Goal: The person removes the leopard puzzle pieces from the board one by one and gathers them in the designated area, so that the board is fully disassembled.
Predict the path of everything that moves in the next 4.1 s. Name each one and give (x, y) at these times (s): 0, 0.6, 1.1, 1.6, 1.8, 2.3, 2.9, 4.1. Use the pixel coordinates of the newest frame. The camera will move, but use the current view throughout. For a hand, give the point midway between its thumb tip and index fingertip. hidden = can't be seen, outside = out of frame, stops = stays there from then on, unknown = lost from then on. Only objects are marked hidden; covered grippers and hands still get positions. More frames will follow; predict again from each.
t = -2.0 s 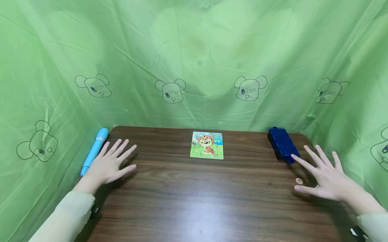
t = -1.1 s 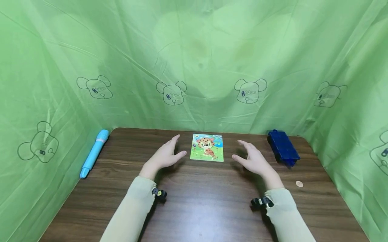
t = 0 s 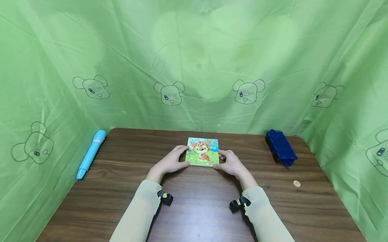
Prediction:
leopard puzzle board: (202, 152) (193, 158) (186, 162) (182, 166) stops
blue-green corner puzzle piece: (213, 144) (205, 150) (197, 152) (194, 157) stops
orange spotted leopard-head puzzle piece: (203, 144) (194, 149) (187, 152) (183, 156) stops
leopard-ear corner puzzle piece: (193, 143) (184, 148) (177, 151) (173, 155) stops
left hand: (188, 155) (178, 161) (172, 160) (169, 160) (168, 159) (169, 165) stops
right hand: (215, 159) (205, 168) (200, 173) (198, 172) (197, 172) (197, 171) (194, 158) (194, 160)

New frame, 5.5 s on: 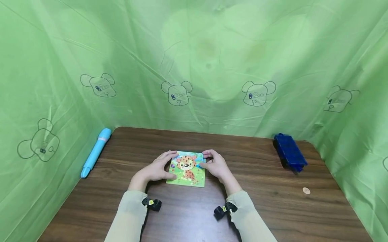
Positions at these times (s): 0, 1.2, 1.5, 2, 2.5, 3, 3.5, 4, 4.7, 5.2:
blue-green corner puzzle piece: (199, 159) (200, 158) (201, 156) (211, 153) (230, 152) (251, 157) (259, 162) (259, 163) (263, 164) (264, 164)
right hand: (200, 160) (202, 159) (204, 156) (215, 152) (234, 151) (256, 156) (264, 161) (264, 164) (267, 163) (252, 155)

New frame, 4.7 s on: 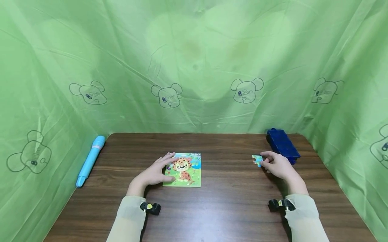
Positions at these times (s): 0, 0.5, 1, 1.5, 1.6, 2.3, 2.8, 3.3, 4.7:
right hand: (261, 159) (246, 152) (226, 154) (195, 154) (191, 155) (186, 160) (184, 162) (184, 162) (184, 159)

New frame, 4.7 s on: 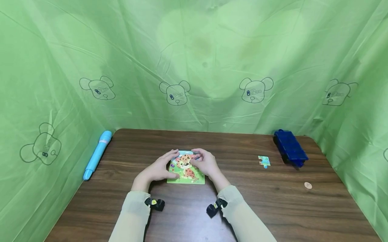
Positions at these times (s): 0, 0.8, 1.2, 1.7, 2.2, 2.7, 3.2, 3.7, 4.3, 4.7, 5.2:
orange spotted leopard-head puzzle piece: (188, 157) (188, 156) (188, 156) (194, 155) (203, 154) (223, 155) (244, 155) (248, 156) stops
right hand: (190, 157) (192, 155) (191, 154) (197, 153) (207, 153) (226, 154) (248, 153) (252, 156) stops

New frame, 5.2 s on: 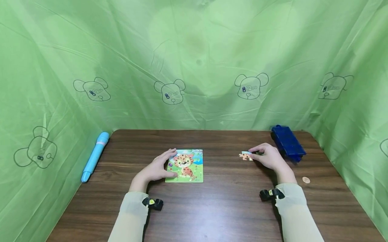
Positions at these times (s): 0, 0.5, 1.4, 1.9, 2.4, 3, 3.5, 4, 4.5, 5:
right hand: (250, 154) (247, 149) (212, 156) (187, 158) (176, 158) (178, 159) (178, 159) (178, 159) (177, 159) (177, 156)

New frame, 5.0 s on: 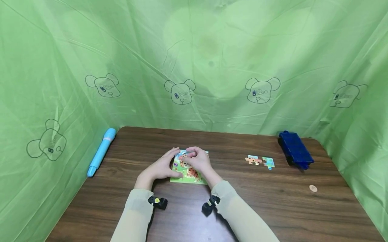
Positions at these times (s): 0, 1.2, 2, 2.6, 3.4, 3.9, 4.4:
leopard-ear corner puzzle piece: (182, 155) (183, 155) (185, 154) (196, 151) (228, 150) (240, 151) (237, 154)
right hand: (183, 156) (184, 155) (186, 154) (199, 151) (232, 151) (243, 151) (240, 154)

